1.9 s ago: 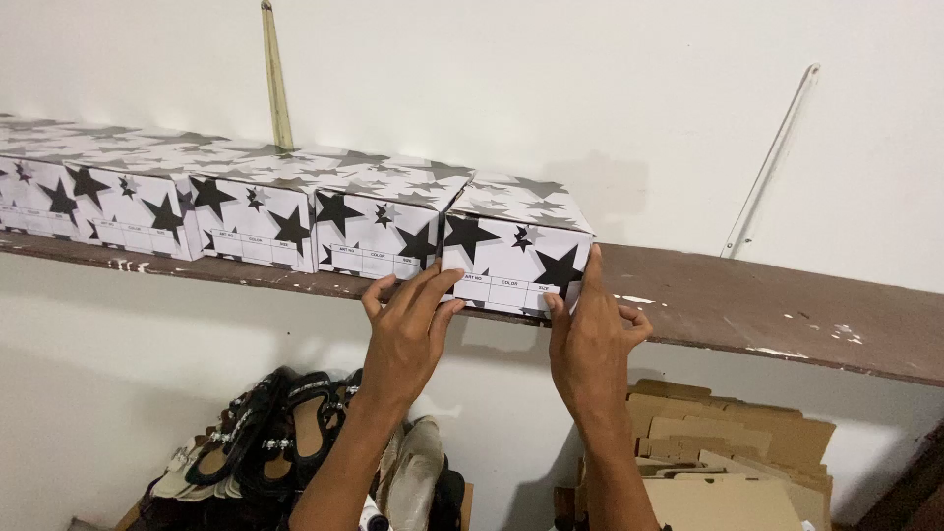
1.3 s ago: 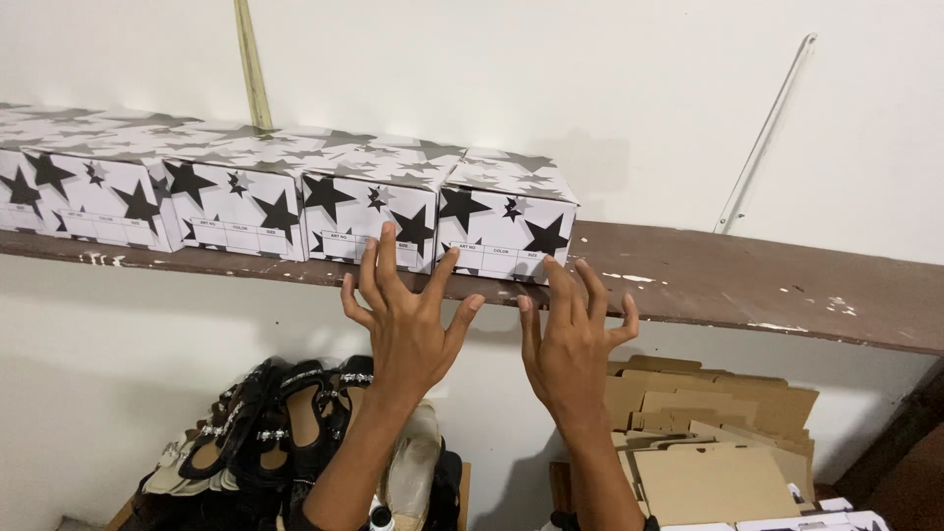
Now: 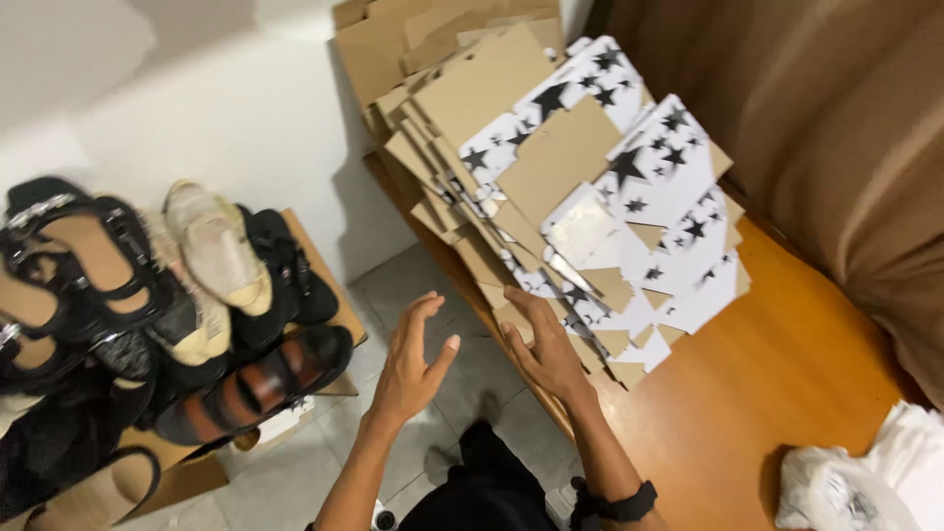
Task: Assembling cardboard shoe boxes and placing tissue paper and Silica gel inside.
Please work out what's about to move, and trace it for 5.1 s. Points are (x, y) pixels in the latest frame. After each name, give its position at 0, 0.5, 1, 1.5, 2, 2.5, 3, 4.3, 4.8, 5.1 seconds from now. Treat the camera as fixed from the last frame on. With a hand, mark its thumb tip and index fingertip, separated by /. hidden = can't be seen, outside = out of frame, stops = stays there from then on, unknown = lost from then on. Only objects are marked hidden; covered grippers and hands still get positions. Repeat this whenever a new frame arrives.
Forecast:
white shoe box with black stars: (612, 199) (612, 199) (612, 199) (619, 163) (646, 138) (731, 177) (788, 498) (806, 458) (756, 441) (756, 439)
left hand: (454, 338)/(437, 300) (572, 351)/(564, 314) (603, 299)/(597, 275) (573, 281)/(587, 260) (600, 247)/(602, 229) (677, 380)/(663, 279) (661, 471)/(667, 455) (710, 410)/(733, 375) (671, 427)/(692, 387) (674, 469)/(691, 392)
right hand: (505, 323)/(506, 290) (611, 345)/(617, 322) (636, 292)/(641, 277) (589, 280)/(614, 245) (645, 259)/(648, 249) (734, 313)/(751, 315) outside (833, 500)/(837, 495) (784, 469)/(784, 467) (758, 446)/(809, 438)

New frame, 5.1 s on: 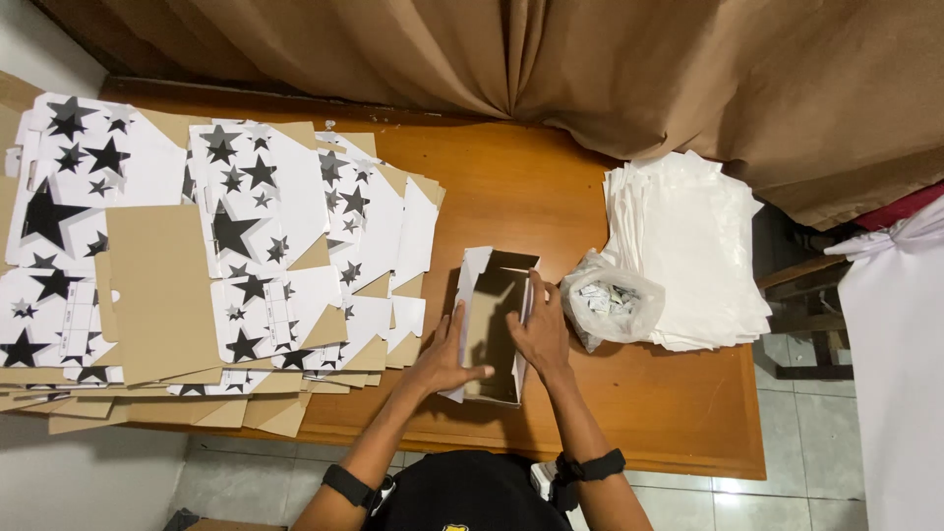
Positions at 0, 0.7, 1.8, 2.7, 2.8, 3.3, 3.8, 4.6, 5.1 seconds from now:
left hand: (493, 377)/(460, 303) (492, 417)/(473, 310) (493, 365)/(482, 300) (491, 363)/(486, 297) (491, 363)/(486, 298) (494, 342)/(483, 298) (492, 350)/(486, 304) (491, 357)/(483, 312) (488, 356)/(483, 313)
right hand: (514, 312)/(537, 269) (489, 311)/(533, 265) (512, 317)/(535, 293) (510, 373)/(519, 369) (512, 371)/(522, 367) (509, 369)/(521, 365) (508, 365)/(522, 365) (531, 289)/(537, 255) (524, 314)/(503, 297)

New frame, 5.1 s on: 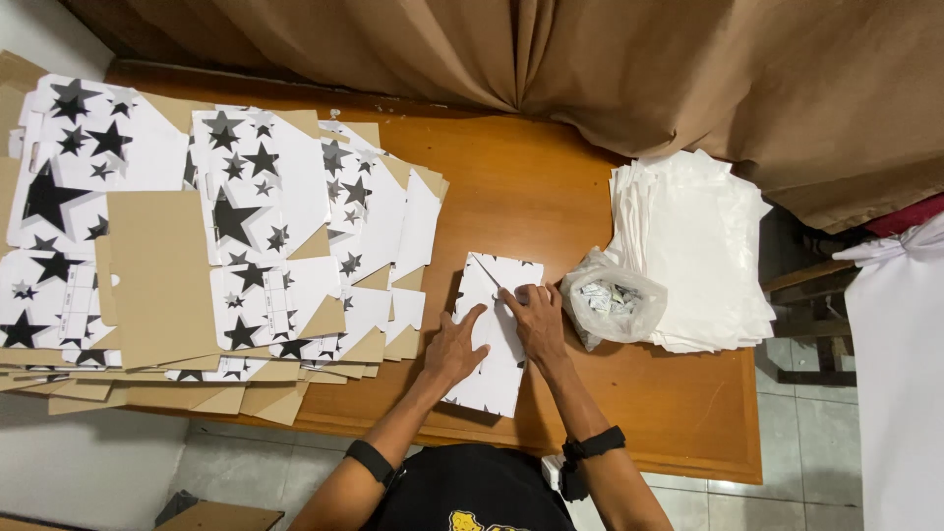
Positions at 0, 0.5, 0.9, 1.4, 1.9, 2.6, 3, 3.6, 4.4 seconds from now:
white shoe box with black stars: (493, 333) (496, 338) (494, 337) (494, 329) (496, 325) (500, 327) (497, 339) (502, 326) (496, 297)
left hand: (486, 350)/(482, 306) (489, 355)/(486, 311) (492, 352)/(484, 306) (492, 345)/(481, 300) (497, 345)/(483, 302) (464, 305)/(448, 286) (462, 296)/(441, 273) (455, 322)/(430, 284) (446, 352)/(419, 315)
right hand: (523, 308)/(503, 290) (526, 314)/(506, 295) (522, 323)/(503, 300) (502, 372)/(514, 364) (499, 365)/(522, 330) (536, 357)/(555, 318) (532, 357)/(561, 313) (543, 351)/(594, 309) (542, 353)/(575, 330)

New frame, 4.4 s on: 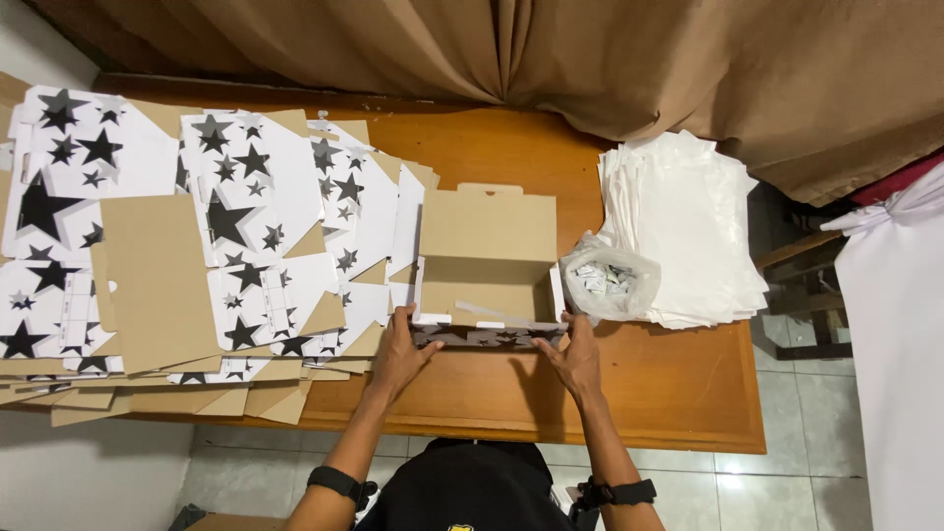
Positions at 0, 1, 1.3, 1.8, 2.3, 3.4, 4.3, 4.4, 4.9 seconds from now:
white shoe box with black stars: (488, 288) (495, 278) (503, 277) (495, 260) stops
white tissue paper sheet: hidden hidden hidden (681, 222) (696, 223) (743, 257) (495, 313) (488, 313) (478, 326)
left hand: (440, 344)/(413, 309) (443, 329)/(424, 305) (474, 312)/(458, 287) (610, 343)/(606, 314) (671, 319)/(661, 303) (688, 289)/(657, 287) (421, 309)/(427, 303) (413, 308)/(415, 304) (405, 326)/(401, 321)
right hand: (535, 340)/(567, 316) (531, 334)/(562, 305) (555, 351)/(578, 313) (637, 355)/(659, 325) (678, 320)/(685, 299) (695, 308)/(687, 293) (571, 315)/(597, 296) (563, 319)/(590, 299) (562, 321)/(567, 322)

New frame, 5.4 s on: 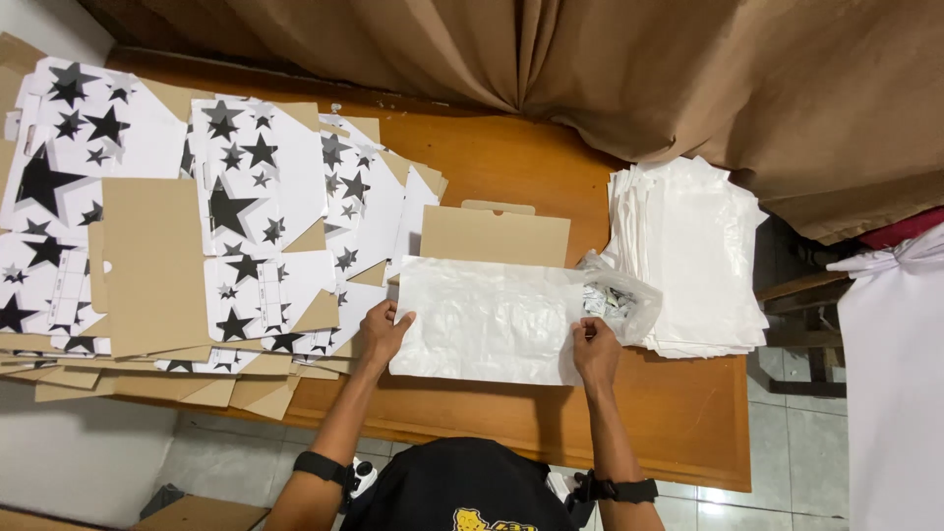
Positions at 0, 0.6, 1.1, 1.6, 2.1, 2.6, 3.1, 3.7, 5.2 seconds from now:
white shoe box with black stars: (493, 245) (493, 245) (493, 245) (493, 245) (493, 245) (493, 245) (493, 245) (493, 245) (490, 319)
white tissue paper sheet: (487, 322) (495, 320) (490, 336) (489, 334) (496, 319) (509, 313) (509, 313) (509, 313) hidden
small silica gel packet: hidden hidden hidden hidden hidden hidden (617, 298) (512, 321) hidden
left hand: (414, 315)/(405, 319) (455, 338)/(463, 310) (446, 341)/(464, 305) (446, 349)/(469, 308) (526, 315)/(524, 301) (604, 319)/(608, 293) (597, 316)/(605, 293) (506, 324)/(504, 321) (432, 332)/(421, 302)
right hand: (576, 324)/(582, 324) (526, 337)/(512, 314) (522, 341)/(516, 311) (521, 342)/(511, 311) (574, 319)/(572, 306) (620, 305)/(627, 290) (628, 301)/(629, 297) (520, 325)/(521, 319) (498, 363)/(516, 321)

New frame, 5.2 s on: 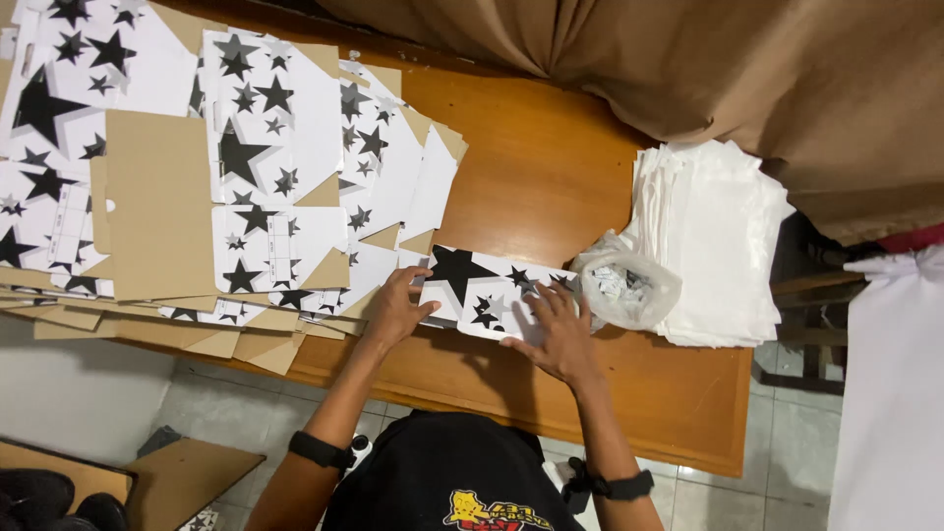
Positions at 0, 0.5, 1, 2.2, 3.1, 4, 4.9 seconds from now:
white shoe box with black stars: (501, 295) (499, 301) (503, 300) (501, 301) (496, 294) (425, 383) hidden
left hand: (438, 304)/(428, 273) (473, 336)/(483, 315) (472, 335)/(485, 315) (477, 345)/(485, 322) (445, 339)/(454, 324) (467, 510)/(393, 486) unknown
right hand: (505, 341)/(526, 299) (493, 367)/(505, 312) (521, 343)/(503, 313) (506, 343)/(496, 322) (521, 361)/(547, 307) (508, 443)/(526, 383) unknown

